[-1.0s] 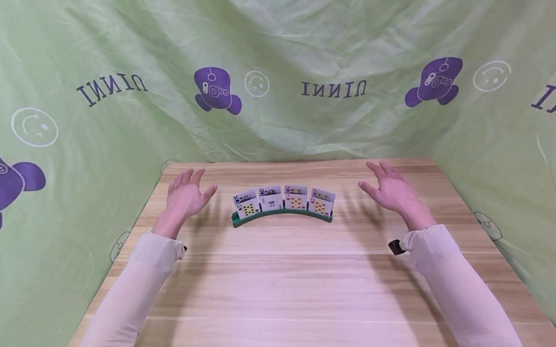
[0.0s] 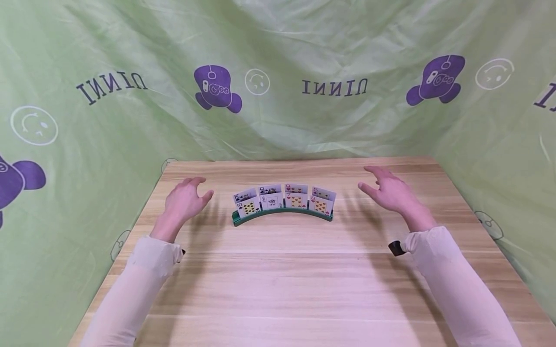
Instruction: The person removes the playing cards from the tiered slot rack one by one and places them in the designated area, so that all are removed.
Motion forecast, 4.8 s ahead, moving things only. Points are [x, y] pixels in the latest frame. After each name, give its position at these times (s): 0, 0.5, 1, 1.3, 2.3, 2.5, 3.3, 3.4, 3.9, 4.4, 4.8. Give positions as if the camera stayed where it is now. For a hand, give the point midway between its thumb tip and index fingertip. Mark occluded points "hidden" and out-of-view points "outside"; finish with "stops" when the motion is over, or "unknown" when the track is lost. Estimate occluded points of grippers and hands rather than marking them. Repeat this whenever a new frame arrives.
left hand: [206, 185] [207, 189] [211, 193] [212, 195] [216, 202] [217, 204] [219, 206] [219, 207] [222, 210] [225, 212] [226, 214]
right hand: [364, 174] [364, 176] [364, 178] [364, 180] [364, 187] [363, 188] [358, 196] [357, 197] [354, 200] [352, 202] [350, 203]

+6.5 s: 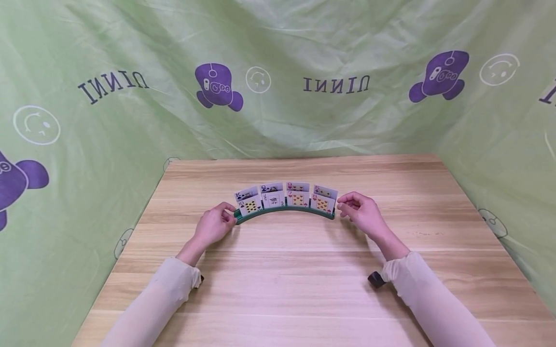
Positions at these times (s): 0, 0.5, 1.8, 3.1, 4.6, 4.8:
eight of hearts playing card: [322, 204] [322, 204] [322, 205] [337, 213] [353, 199] [352, 198]
right hand: [340, 205] [337, 205] [336, 204] [348, 202] [365, 187] [364, 185]

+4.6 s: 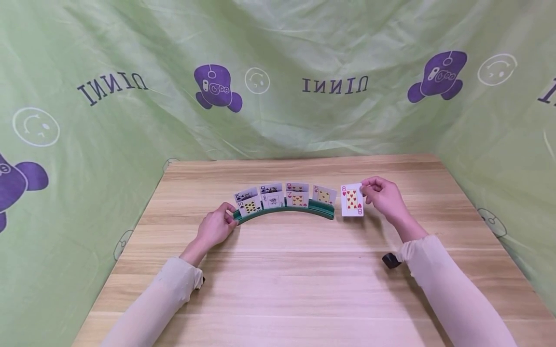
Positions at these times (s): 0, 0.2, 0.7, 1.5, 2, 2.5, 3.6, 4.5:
right hand: [364, 187] [363, 185] [359, 184] [356, 184] [360, 186] [361, 187] [358, 188] [352, 192]

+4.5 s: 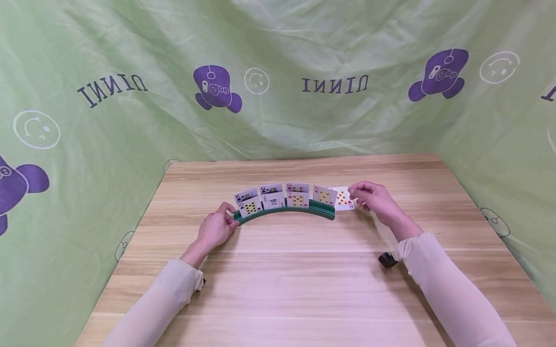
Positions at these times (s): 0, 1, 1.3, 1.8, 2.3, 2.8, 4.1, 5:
five of diamonds playing card: [324, 197] [324, 197] [324, 197] [324, 196] [326, 194] [330, 193] [346, 190] [355, 191]
right hand: [352, 192] [342, 196] [339, 195] [338, 196] [340, 193] [343, 187] [357, 179] [365, 179]

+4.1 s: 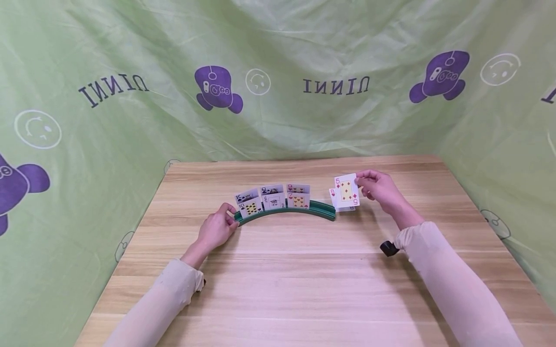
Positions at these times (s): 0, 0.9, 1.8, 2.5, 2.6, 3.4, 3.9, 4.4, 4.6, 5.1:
five of diamonds playing card: [347, 191] [356, 192] [363, 195] [364, 196] [365, 196] stops
right hand: [358, 180] [366, 180] [373, 183] [375, 185] [375, 186] [374, 189] [375, 189] [370, 187] stops

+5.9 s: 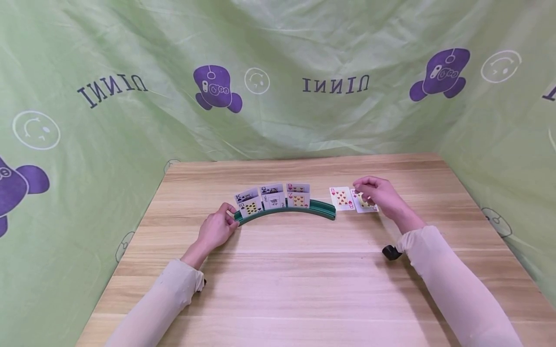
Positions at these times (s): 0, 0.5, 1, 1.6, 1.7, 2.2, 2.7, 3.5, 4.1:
right hand: [357, 187] [351, 188] [345, 190] [337, 192] [336, 193] [331, 194] [324, 195] [313, 196] [310, 197]

